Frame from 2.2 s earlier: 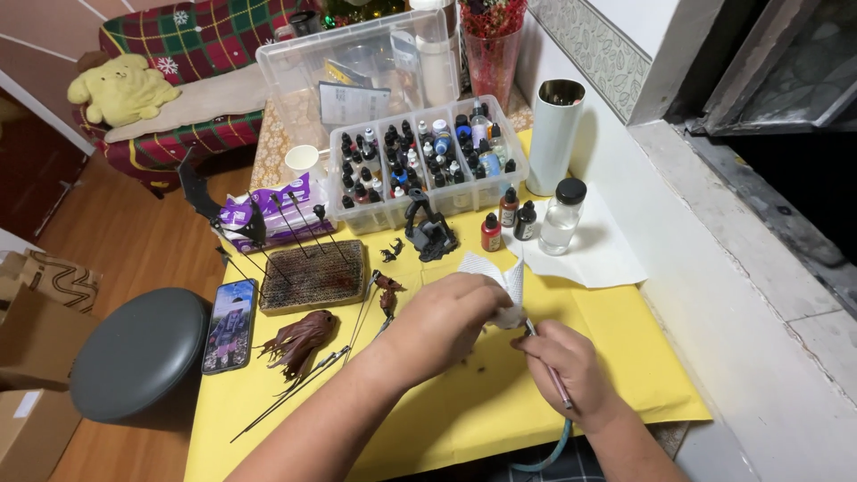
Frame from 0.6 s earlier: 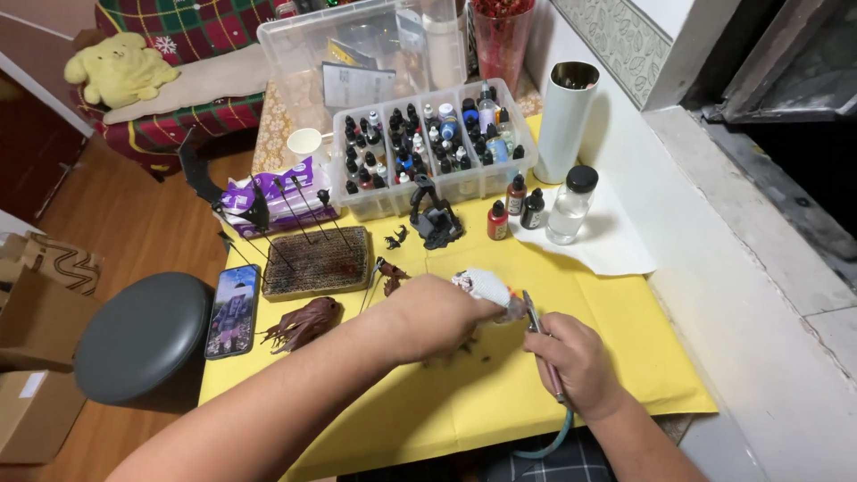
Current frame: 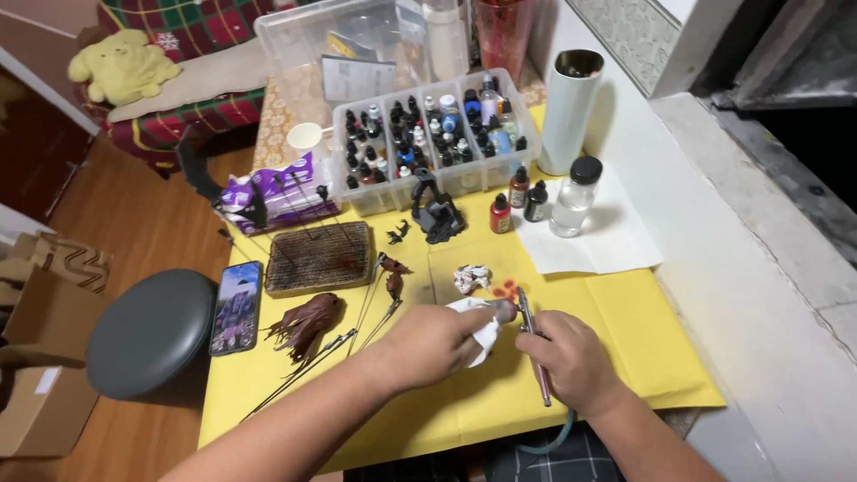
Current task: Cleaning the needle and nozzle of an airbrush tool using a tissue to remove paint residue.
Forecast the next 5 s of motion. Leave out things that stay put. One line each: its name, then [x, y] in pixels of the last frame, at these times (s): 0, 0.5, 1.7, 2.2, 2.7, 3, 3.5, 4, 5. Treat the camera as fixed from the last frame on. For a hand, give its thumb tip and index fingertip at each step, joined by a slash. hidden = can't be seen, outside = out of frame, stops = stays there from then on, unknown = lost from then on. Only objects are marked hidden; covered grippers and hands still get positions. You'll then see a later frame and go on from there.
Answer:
silver and pink airbrush: [532, 340] [525, 344] [533, 348] [528, 348] [538, 365] [536, 360] [539, 360] [535, 364] [539, 376]
white cleaning tissue: [477, 328] [478, 337] [489, 348] [495, 344] [502, 370] [488, 357] [506, 342] [504, 340] [481, 351]
left hand: [477, 339]/[506, 313] [469, 350]/[467, 336] [488, 354]/[505, 328] [491, 339]/[486, 361] [481, 367]/[495, 353] [485, 365]/[491, 363] [501, 345]/[508, 365] [494, 333]/[498, 349] [487, 357]/[469, 354]
right hand: [531, 338]/[523, 343] [521, 342]/[518, 345] [534, 342]/[526, 351] [519, 341]/[523, 349] [531, 359]/[528, 365] [530, 352]/[525, 360] [525, 355]/[539, 361] [533, 354]/[538, 372] [542, 374]/[528, 380]

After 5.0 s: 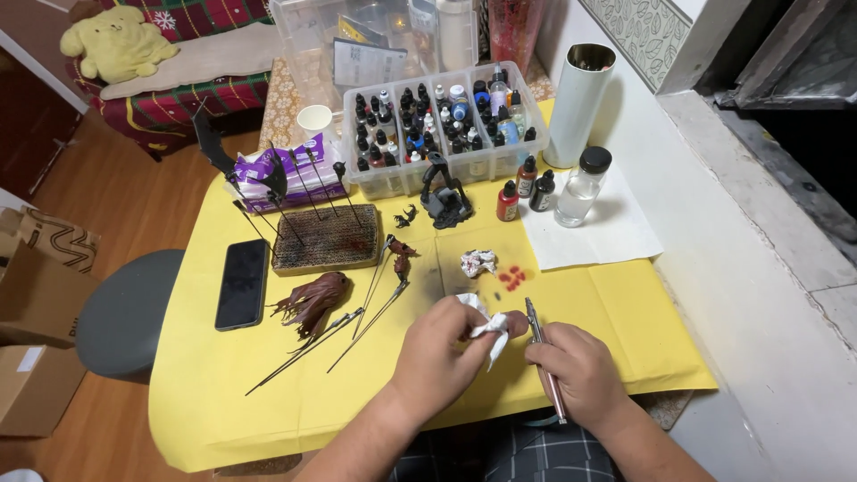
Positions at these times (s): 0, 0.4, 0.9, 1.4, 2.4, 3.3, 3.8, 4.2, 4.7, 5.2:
silver and pink airbrush: [542, 353] [553, 345] [555, 345] [551, 340] [525, 329] [521, 333] [521, 336] [559, 336] [554, 340] [551, 324]
white cleaning tissue: [489, 327] [505, 308] [507, 310] [505, 309] [484, 305] [483, 308] [479, 313] [440, 307] [452, 308] [496, 349]
left hand: [494, 333]/[477, 330] [493, 326]/[507, 315] [487, 330]/[515, 310] [475, 305]/[518, 303] [473, 339]/[498, 301] [483, 318]/[502, 314] [482, 317]/[493, 320] [426, 315]/[442, 318] [436, 316]/[448, 324] [482, 343]/[491, 351]
right hand: [545, 351]/[532, 357] [547, 348]/[539, 359] [554, 341]/[542, 359] [546, 334]/[537, 344] [523, 324]/[522, 334] [526, 327]/[519, 336] [524, 330]/[517, 340] [538, 330]/[541, 349] [533, 341]/[536, 354] [522, 330]/[524, 325]

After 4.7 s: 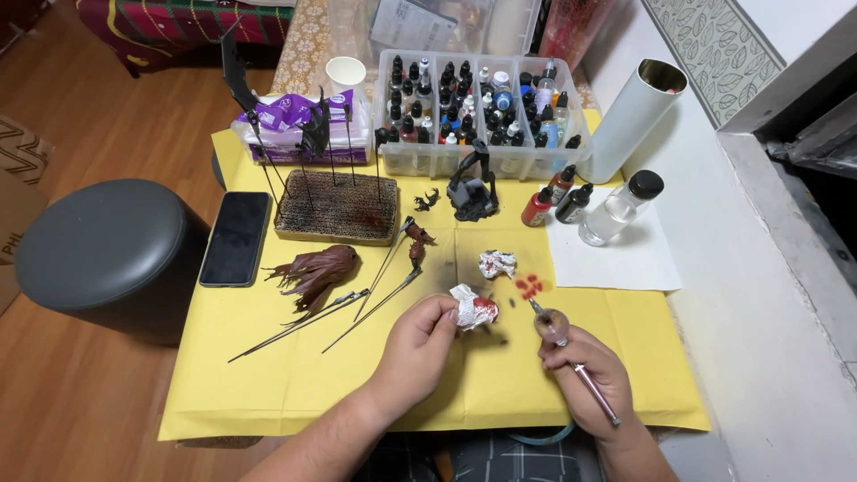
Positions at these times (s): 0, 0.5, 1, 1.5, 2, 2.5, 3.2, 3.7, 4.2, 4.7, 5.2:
silver and pink airbrush: [570, 359] [576, 344] [576, 337] [592, 331] [602, 326] [607, 323] [560, 354] [566, 342] [558, 358] [546, 352] [548, 352]
white cleaning tissue: [473, 308] [512, 359] [529, 358] [519, 346] [510, 329] [517, 331] [499, 331] [513, 329] [511, 335] [509, 308] [524, 306]
left hand: [454, 313]/[465, 324] [498, 350]/[505, 360] [493, 342]/[513, 330] [485, 337]/[476, 342] [454, 319]/[461, 322] [481, 330]/[484, 310] [468, 328]/[474, 313] [507, 347]/[515, 338] [512, 346]/[507, 324] [488, 312]/[522, 306] [494, 315]/[521, 316]
right hand: [547, 355]/[549, 370] [543, 344]/[548, 340] [541, 346]/[560, 339] [550, 339]/[571, 331] [563, 328]/[582, 320] [569, 324]/[592, 315] [513, 358]/[538, 341] [524, 346]/[545, 336] [533, 359]/[536, 350] [530, 354]/[523, 346] [533, 350]/[523, 354]

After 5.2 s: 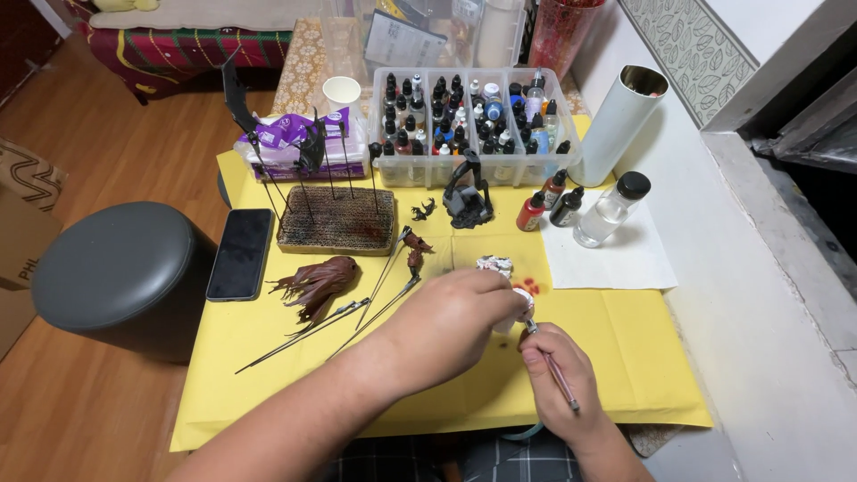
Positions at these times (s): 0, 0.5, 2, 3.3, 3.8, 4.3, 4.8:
silver and pink airbrush: [545, 351] [532, 352] [516, 354] [504, 349] stops
white cleaning tissue: [518, 307] [497, 310] [476, 323] [464, 321] [466, 314] [463, 324] [458, 321]
left hand: [490, 316]/[516, 316] [482, 316]/[497, 306] [468, 331]/[472, 322] [456, 322]/[468, 330] [465, 326]/[485, 319] [460, 328]/[459, 335] [456, 325]/[471, 321]
right hand: [530, 350]/[521, 354] [518, 351]/[512, 358] [502, 359]/[504, 358] [493, 348]/[495, 348] [499, 345]/[496, 345] [498, 352]/[495, 350] [493, 352]/[494, 347]

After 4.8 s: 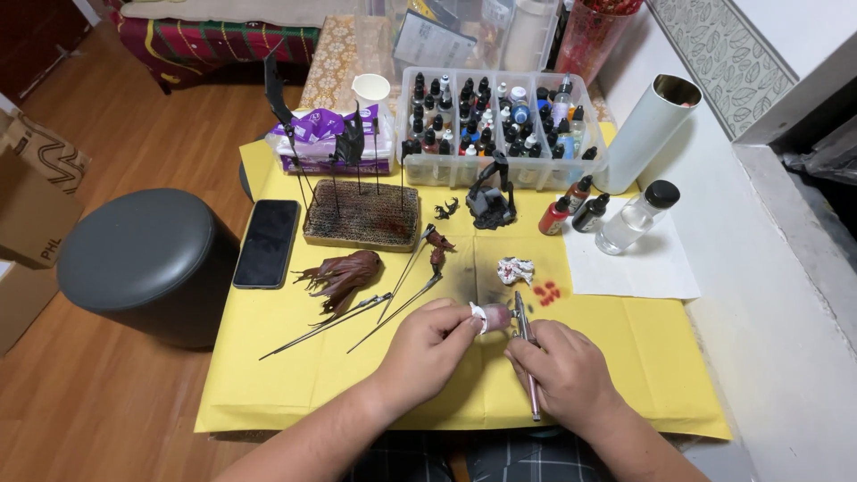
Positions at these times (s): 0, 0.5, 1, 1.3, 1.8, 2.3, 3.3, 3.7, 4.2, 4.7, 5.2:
silver and pink airbrush: [526, 348] [524, 348] [526, 359] [527, 346] [525, 345] [524, 352] [557, 362] [553, 364] [671, 332] [636, 277] [612, 278]
white cleaning tissue: [482, 317] [485, 315] [485, 329] [488, 321] [490, 315] [486, 324] [470, 337] [484, 334] [511, 284] [558, 258] [574, 262]
left hand: [479, 321]/[495, 318] [494, 317]/[505, 313] [493, 326]/[491, 324] [478, 336]/[507, 309] [483, 315]/[510, 310] [482, 329]/[502, 324] [450, 337]/[468, 335] [466, 338]/[482, 331] [499, 285]/[500, 295] [548, 255]/[542, 263] [564, 257]/[556, 273]
right hand: [514, 350]/[515, 345] [516, 348]/[512, 345] [512, 361]/[516, 359] [522, 345]/[516, 344] [521, 346]/[515, 342] [522, 351]/[517, 351] [545, 372]/[539, 369] [541, 374]/[530, 368] [653, 322]/[667, 315] [622, 272]/[625, 258] [603, 281]/[602, 267]

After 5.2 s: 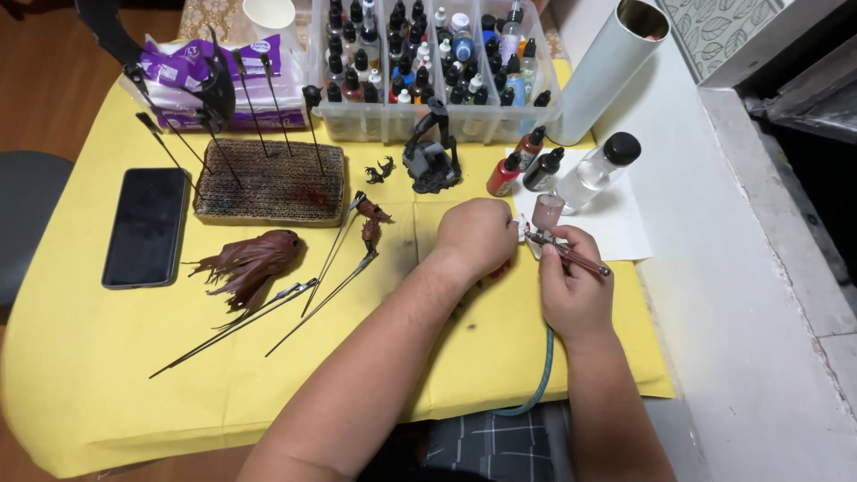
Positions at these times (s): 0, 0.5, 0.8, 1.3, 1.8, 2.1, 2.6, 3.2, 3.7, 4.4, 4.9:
silver and pink airbrush: [562, 249] [563, 249] [562, 249] [571, 251] [566, 245] [565, 245] [571, 248] [590, 248] [604, 251] [550, 252] [550, 252]
left hand: [511, 226]/[504, 242] [507, 226]/[504, 246] [506, 224]/[504, 244] [506, 225]/[502, 241] [507, 228]/[503, 250] [506, 227]/[502, 250] [507, 227]/[504, 247] [501, 225]/[500, 221] [508, 231]/[499, 232] [494, 232]/[496, 229] [493, 232]/[496, 230]
right hand: [553, 252]/[552, 236] [551, 248]/[552, 238] [551, 248]/[554, 239] [559, 245]/[560, 229] [555, 241]/[558, 231] [553, 242]/[557, 231] [559, 243]/[559, 230] [576, 241]/[580, 225] [589, 246]/[592, 229] [542, 254]/[541, 243] [541, 252]/[543, 243]

